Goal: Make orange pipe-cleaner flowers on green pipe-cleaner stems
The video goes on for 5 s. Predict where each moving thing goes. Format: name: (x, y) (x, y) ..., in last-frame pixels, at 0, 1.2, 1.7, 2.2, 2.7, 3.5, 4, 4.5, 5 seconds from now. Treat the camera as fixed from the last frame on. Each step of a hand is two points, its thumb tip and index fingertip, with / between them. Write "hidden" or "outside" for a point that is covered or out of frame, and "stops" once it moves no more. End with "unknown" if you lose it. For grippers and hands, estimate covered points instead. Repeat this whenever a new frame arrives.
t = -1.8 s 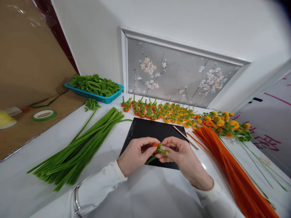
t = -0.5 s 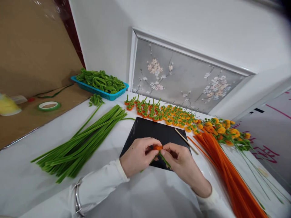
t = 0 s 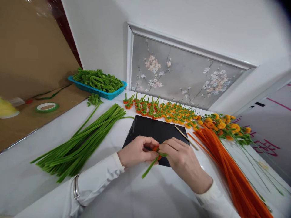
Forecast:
orange pipe-cleaner flower with green stem: (157, 151) (159, 142) (159, 141) (159, 145) (156, 156) (158, 151) (159, 146) (159, 142) (158, 145)
left hand: (162, 156)/(162, 152) (156, 142)/(161, 139) (157, 141)/(160, 139) (160, 144)/(161, 143) (161, 150)/(157, 154) (158, 145)/(161, 147) (160, 136)/(160, 143) (162, 141)/(159, 140) (159, 143)/(161, 141)
right hand: (163, 148)/(159, 154) (161, 148)/(159, 154) (161, 141)/(160, 145) (167, 145)/(159, 145) (162, 152)/(156, 153) (165, 147)/(159, 152) (168, 142)/(164, 145) (158, 153)/(158, 159) (162, 154)/(161, 151)

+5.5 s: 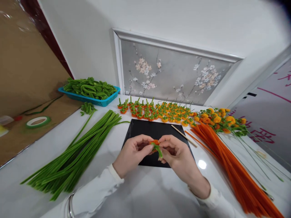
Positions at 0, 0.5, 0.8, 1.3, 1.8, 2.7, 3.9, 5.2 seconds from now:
orange pipe-cleaner flower with green stem: (156, 145) (153, 146) (154, 149) (154, 149) (157, 150) (156, 152) (156, 144) (154, 148)
left hand: (156, 146)/(156, 144) (158, 150)/(157, 145) (158, 149)/(158, 146) (158, 148)/(157, 146) (159, 149)/(157, 151) (158, 149)/(156, 151) (157, 144)/(154, 145) (157, 146)/(152, 146)
right hand: (158, 149)/(158, 145) (158, 151)/(155, 148) (161, 151)/(153, 149) (160, 151)/(157, 149) (157, 149)/(161, 146) (163, 150)/(158, 150) (158, 151)/(160, 150) (163, 144)/(159, 144)

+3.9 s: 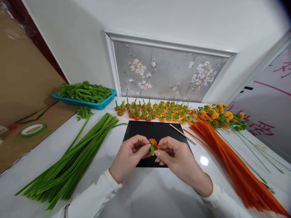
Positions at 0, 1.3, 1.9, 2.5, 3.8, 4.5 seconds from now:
orange pipe-cleaner flower with green stem: (153, 145) (151, 150) (151, 155) (151, 148) stops
left hand: (154, 146)/(151, 146) (154, 147)/(149, 148) (155, 149)/(151, 151) (153, 146)/(150, 150) (151, 149)/(153, 153) (148, 140)/(149, 145)
right hand: (155, 152)/(158, 151) (160, 145)/(156, 145) (157, 151)/(154, 156) (158, 148)/(156, 150) (158, 151)/(156, 157) (163, 144)/(159, 143)

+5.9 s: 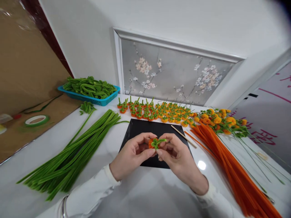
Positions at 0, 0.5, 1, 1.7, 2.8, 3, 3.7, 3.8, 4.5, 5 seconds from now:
orange pipe-cleaner flower with green stem: (154, 144) (154, 147) (152, 155) (154, 147) (148, 139) (151, 142) (153, 142) (153, 142) (155, 146) (155, 146)
left hand: (156, 150)/(157, 139) (156, 149)/(158, 144) (155, 149)/(155, 150) (153, 142)/(157, 140) (151, 143)/(154, 152) (154, 146)/(156, 151) (154, 148)/(159, 149) (153, 147)/(158, 147) (155, 145)/(154, 141) (153, 145)/(155, 141)
right hand: (159, 150)/(159, 142) (160, 151)/(154, 148) (160, 160)/(150, 160) (167, 150)/(159, 149) (151, 147)/(150, 159) (161, 146)/(159, 141) (163, 146)/(156, 142) (163, 144)/(159, 137) (158, 151)/(153, 138) (156, 149)/(152, 142)

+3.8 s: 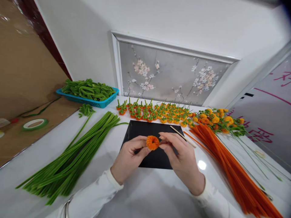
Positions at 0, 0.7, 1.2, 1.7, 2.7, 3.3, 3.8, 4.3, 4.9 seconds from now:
orange pipe-cleaner flower with green stem: (152, 143) (155, 147) (155, 147) (153, 148) (155, 146) (154, 148) (156, 147) (155, 148) (154, 149)
left hand: (153, 148)/(158, 148) (154, 146)/(154, 142) (153, 146)/(154, 142) (154, 146)/(153, 145) (153, 149)/(156, 139) (153, 149)/(157, 145) (155, 151)/(159, 142) (156, 154)/(158, 145) (157, 154)/(159, 143)
right hand: (163, 145)/(159, 138) (158, 151)/(153, 139) (156, 150)/(152, 143) (156, 150)/(149, 142) (160, 149)/(156, 141) (158, 150)/(154, 146) (160, 151)/(157, 144) stops

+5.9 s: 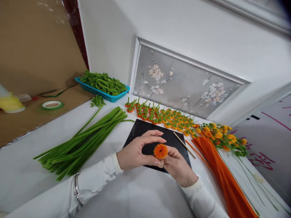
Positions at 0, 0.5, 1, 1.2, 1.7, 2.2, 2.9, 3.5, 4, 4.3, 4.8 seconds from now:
orange pipe-cleaner flower with green stem: (161, 151) (161, 156) (158, 155) (166, 136) (135, 113) hidden hidden hidden hidden hidden hidden
pair of orange pipe cleaners: hidden hidden hidden hidden hidden hidden hidden hidden (215, 152) (206, 150) (177, 169)
left hand: (161, 166)/(166, 142) (163, 170)/(169, 147) (162, 169)/(167, 151) (159, 161)/(157, 128) (149, 137)/(153, 133) (146, 137)/(152, 135) (154, 137)/(150, 137) (177, 142)/(173, 145) (172, 142)/(171, 140) (169, 138)/(169, 136) (165, 137)/(165, 136)
right hand: (162, 155)/(161, 159) (162, 162)/(160, 164) (160, 160)/(159, 163) (166, 140)/(166, 146) (136, 109)/(134, 111) (131, 111)/(131, 111) (174, 139)/(168, 141) (194, 143)/(189, 140) (223, 157)/(217, 154) (205, 146)/(200, 148) (165, 141)/(161, 132)

